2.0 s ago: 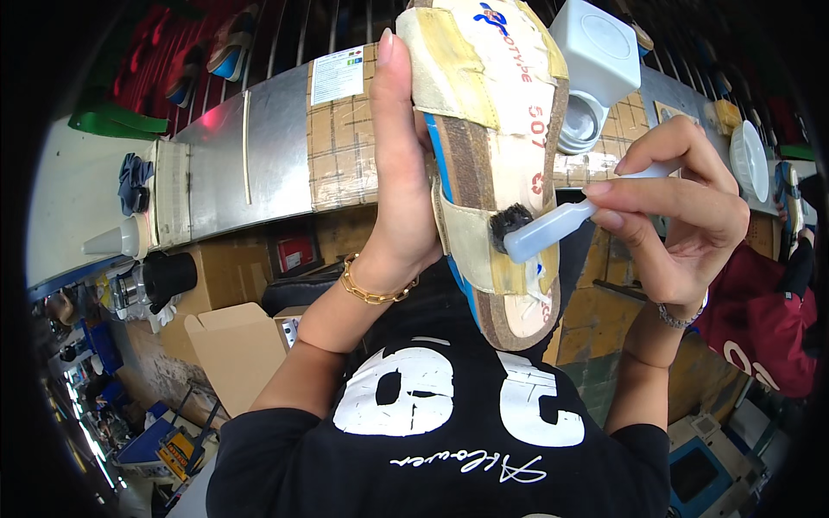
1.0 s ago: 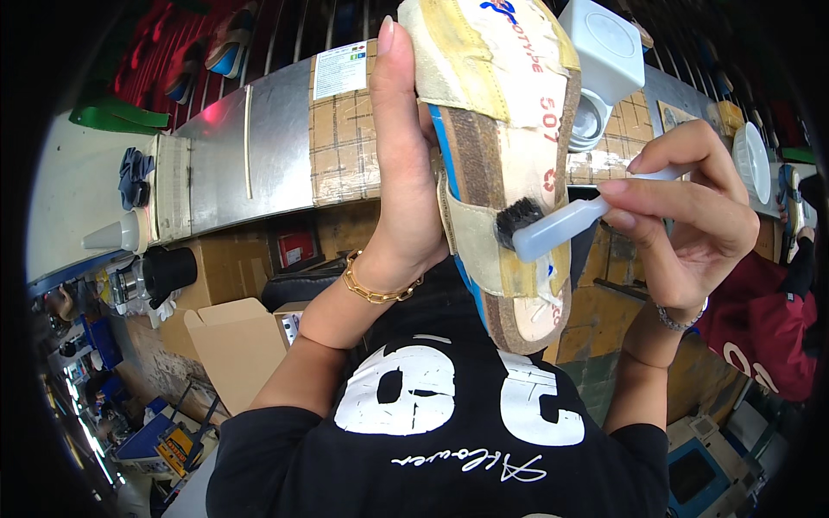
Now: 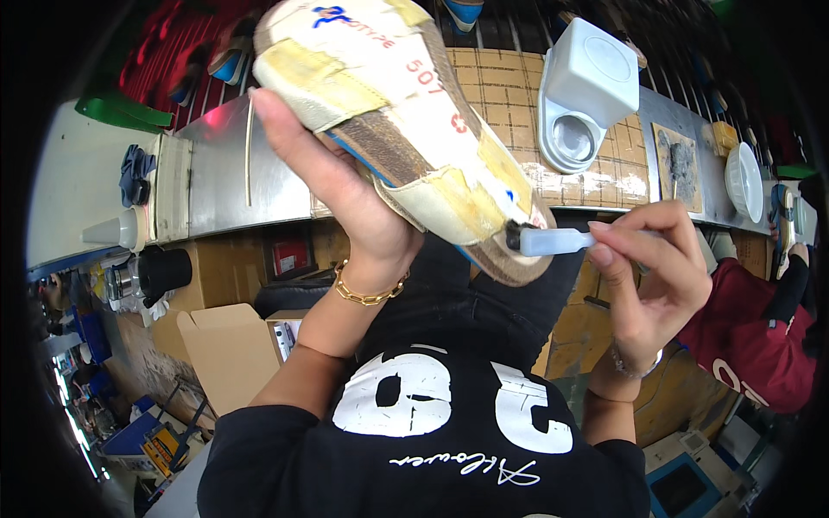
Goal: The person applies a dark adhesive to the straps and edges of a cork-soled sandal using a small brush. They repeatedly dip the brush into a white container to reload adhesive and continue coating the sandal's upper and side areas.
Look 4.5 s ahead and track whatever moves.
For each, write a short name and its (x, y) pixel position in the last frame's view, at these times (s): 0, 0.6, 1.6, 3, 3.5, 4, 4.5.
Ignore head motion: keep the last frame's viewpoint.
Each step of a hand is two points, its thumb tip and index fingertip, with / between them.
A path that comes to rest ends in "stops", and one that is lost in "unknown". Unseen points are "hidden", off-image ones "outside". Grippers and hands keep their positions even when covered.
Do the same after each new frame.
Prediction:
small translucent brush with black bristles: (570, 241) (554, 262) (538, 296) (653, 151) (607, 168) (634, 171) (590, 149)
cream-strapped cork sandal on blue last: (408, 132) (407, 129) (470, 185) (312, 44) outside (314, 0) (314, 0)
cream-strapped cork sandal on blue last: (462, 13) (462, 13) (462, 13) (462, 13) (462, 13) outside (397, 86)
left hand: (244, 114)/(317, 33) (234, 111)/(323, 28) (369, 54)/(493, 49) (262, 34)/(337, 21) (303, 22)/(343, 11) outside (250, 101)/(357, 4)
right hand: (581, 253)/(594, 224) (573, 276)/(583, 247) (554, 285)/(553, 268) (651, 170)/(656, 157) (614, 176)/(615, 159) (637, 188)/(637, 165) (613, 164)/(613, 154)

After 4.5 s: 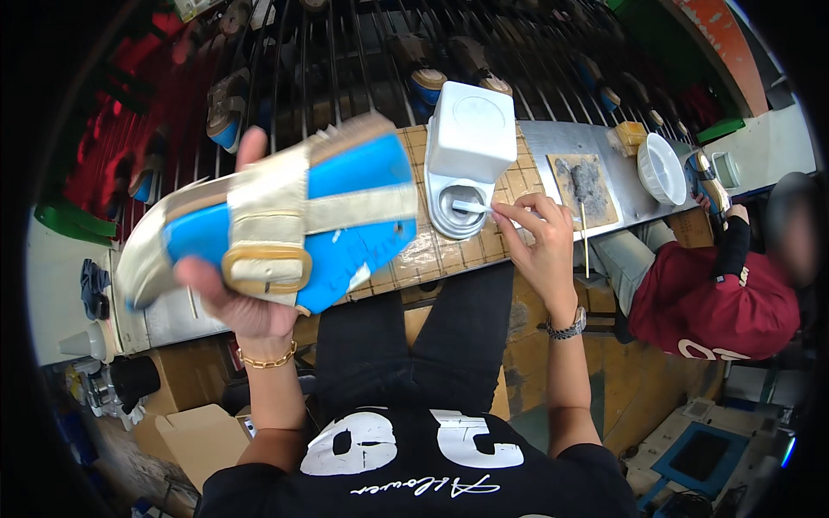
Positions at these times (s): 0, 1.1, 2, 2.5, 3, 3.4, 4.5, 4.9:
small translucent brush with black bristles: (479, 208) (476, 258) (505, 257) (506, 204) (475, 249) (480, 285) (438, 327) (449, 335)
cream-strapped cork sandal on blue last: (275, 227) (425, 279) (437, 294) (424, 282) (412, 276) (405, 280) (371, 261) (380, 271)
left hand: (172, 271)/(236, 147) (422, 277)/(359, 223) (417, 309)/(378, 273) (406, 282)/(377, 237) (377, 265)/(349, 224) (349, 251)/(329, 213) (365, 217)/(269, 179) (362, 218)/(279, 177)
right hand: (504, 216)/(502, 206) (499, 269)/(500, 246) (538, 260)/(534, 237) (525, 246)/(525, 213) (511, 263)/(513, 236) (511, 286)/(506, 260) (463, 330)/(459, 307) (471, 332)/(466, 317)

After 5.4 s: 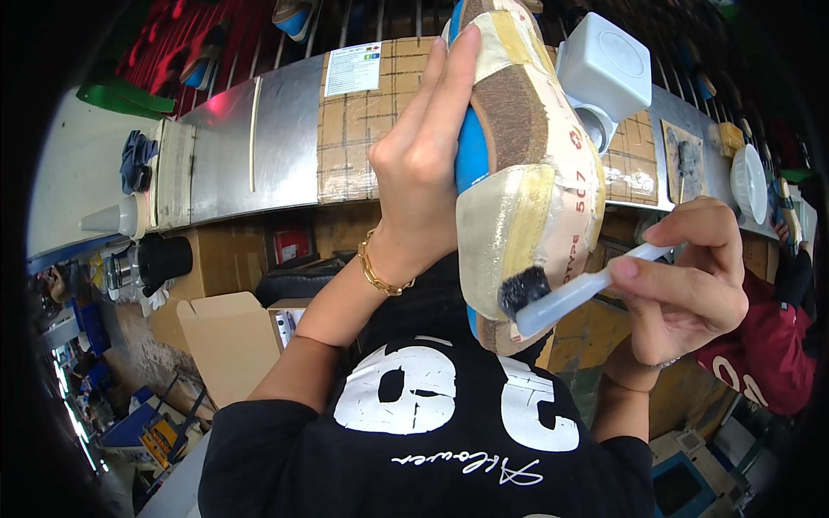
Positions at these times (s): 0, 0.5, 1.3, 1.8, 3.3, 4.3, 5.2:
small translucent brush with black bristles: (578, 290) (577, 255) (554, 279) (579, 297) (614, 164) (654, 190) (634, 225)
cream-strapped cork sandal on blue last: (521, 162) (509, 154) (492, 161) (485, 175) (554, 175) (583, 184) (579, 199)
left hand: (509, 124)/(469, 30) (496, 130)/(444, 31) (497, 133)/(478, 54) (507, 148)/(490, 66) (500, 86)/(566, 114) (553, 128)/(583, 144) (548, 89)/(598, 136)
right hand: (599, 292)/(614, 267) (588, 266)/(617, 234) (575, 274)/(582, 254) (594, 273)/(609, 248) (631, 176)/(648, 150) (675, 192)/(693, 166) (656, 230)/(677, 199)

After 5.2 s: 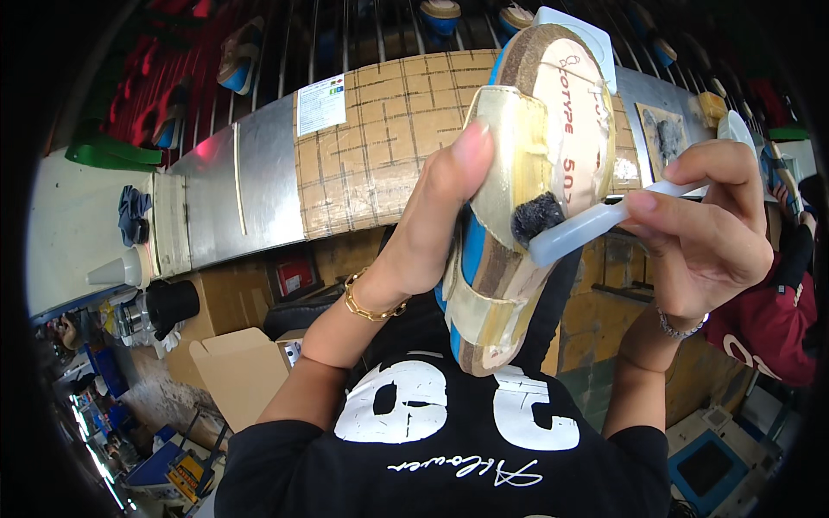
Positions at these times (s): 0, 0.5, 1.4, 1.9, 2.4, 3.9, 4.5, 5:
small translucent brush with black bristles: (593, 223) (564, 151) (552, 199) (547, 236) (547, 252) (516, 294) (515, 282) (497, 302)
cream-strapped cork sandal on blue last: (528, 207) (486, 174) (485, 180) (476, 181) (457, 177) (446, 155) (472, 180) (454, 171)
left hand: (466, 109)/(551, 135) (371, 73)/(486, 68) (365, 65)/(497, 64) (344, 43)/(480, 43) (325, 117)/(354, 36) (358, 54)/(456, 51) (419, 55)/(507, 71) (373, 57)/(474, 53)
right hand: (621, 223)/(634, 190) (588, 157)/(591, 133) (581, 200)/(583, 172) (580, 240)/(577, 199) (576, 233)/(578, 190) (542, 267)/(534, 249) (536, 276)/(530, 250) (526, 291)/(517, 273)

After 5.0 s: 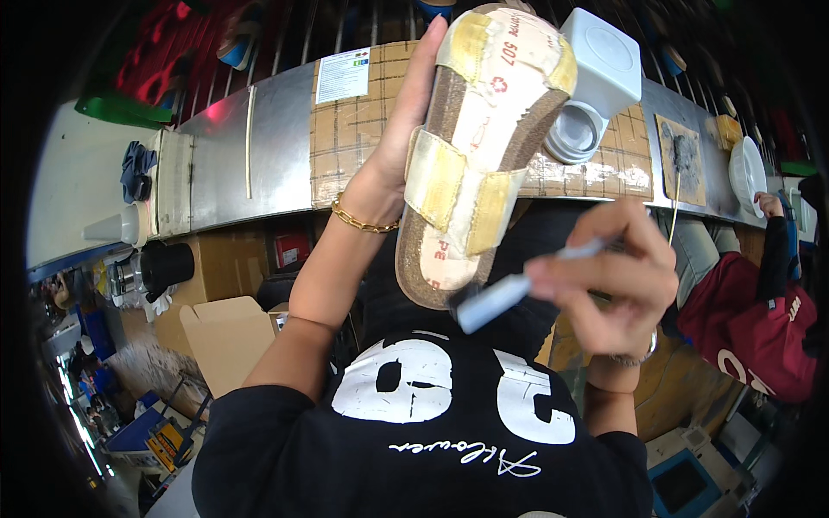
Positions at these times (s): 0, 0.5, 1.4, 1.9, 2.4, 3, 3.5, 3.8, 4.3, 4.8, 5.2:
small translucent brush with black bristles: (512, 290) (528, 116) (589, 164) (642, 169) (597, 134) (603, 152) (606, 189) (634, 126) (641, 156) (637, 231) (632, 178)
cream-strapped cork sandal on blue last: (479, 155) (454, 142) outside stops
navy-strapped cork sandal on blue last: (437, 6) (437, 6) (437, 6) outside (387, 70) (441, 182) (537, 189) (549, 201) (555, 201) (557, 200) (547, 174)
left hand: (412, 32)/(511, 44) (390, 50)/(472, 65) outside outside (276, 174)/outside (503, 177)/(417, 86) (537, 177)/(496, 88) (526, 168)/(519, 111) (519, 167)/(513, 107) (515, 164)/(505, 99) (526, 150)/(520, 82)
right hand: (541, 283)/(536, 262) (563, 138)/(554, 114) (594, 176)/(594, 155) (646, 185)/(647, 166) (619, 153)/(621, 140) (619, 161)/(606, 165) (631, 199)/(646, 173) (655, 148)/(675, 124) (667, 175)/(682, 144) (670, 218)/(674, 187) (649, 196)/(665, 163)

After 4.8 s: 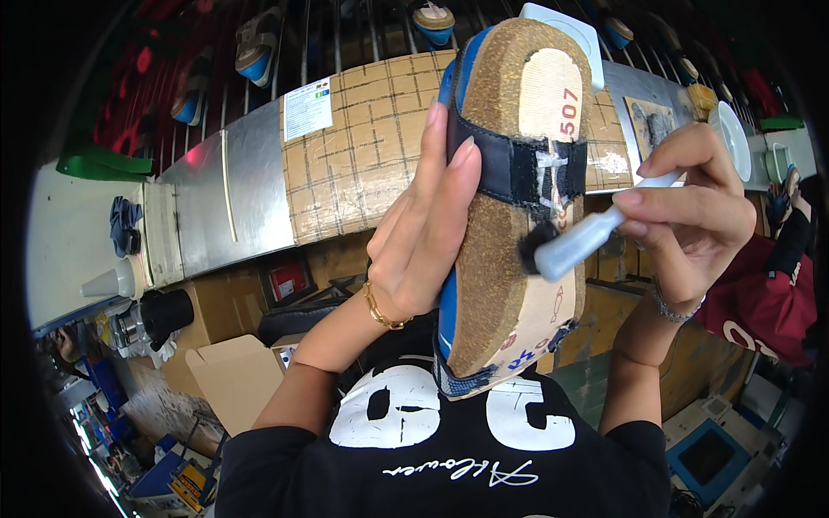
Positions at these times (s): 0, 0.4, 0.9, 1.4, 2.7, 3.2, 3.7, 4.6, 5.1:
small translucent brush with black bristles: (593, 232) (579, 179) (580, 174) (568, 265) (538, 195) (550, 275) (543, 242) (529, 278) (530, 307)
navy-strapped cork sandal on blue last: (513, 210) (496, 187) (497, 192) (484, 189) (458, 158) (470, 174) (460, 162) (449, 173) (434, 204)
left hand: (465, 182)/(437, 123) (473, 166)/(447, 103) (468, 167)/(441, 98) (456, 139)/(415, 70) (463, 125)/(360, 52) (445, 112)/(383, 45) (441, 112)/(358, 45) (441, 139)/(413, 65) (453, 150)/(427, 80)
right hand: (630, 211)/(627, 179) (602, 192)/(611, 156) (612, 183)/(619, 150) (588, 267)/(600, 236) (566, 212)/(579, 179) (574, 274)/(579, 235) (560, 248)/(576, 221) (553, 268)/(562, 253) (550, 281)/(555, 261)

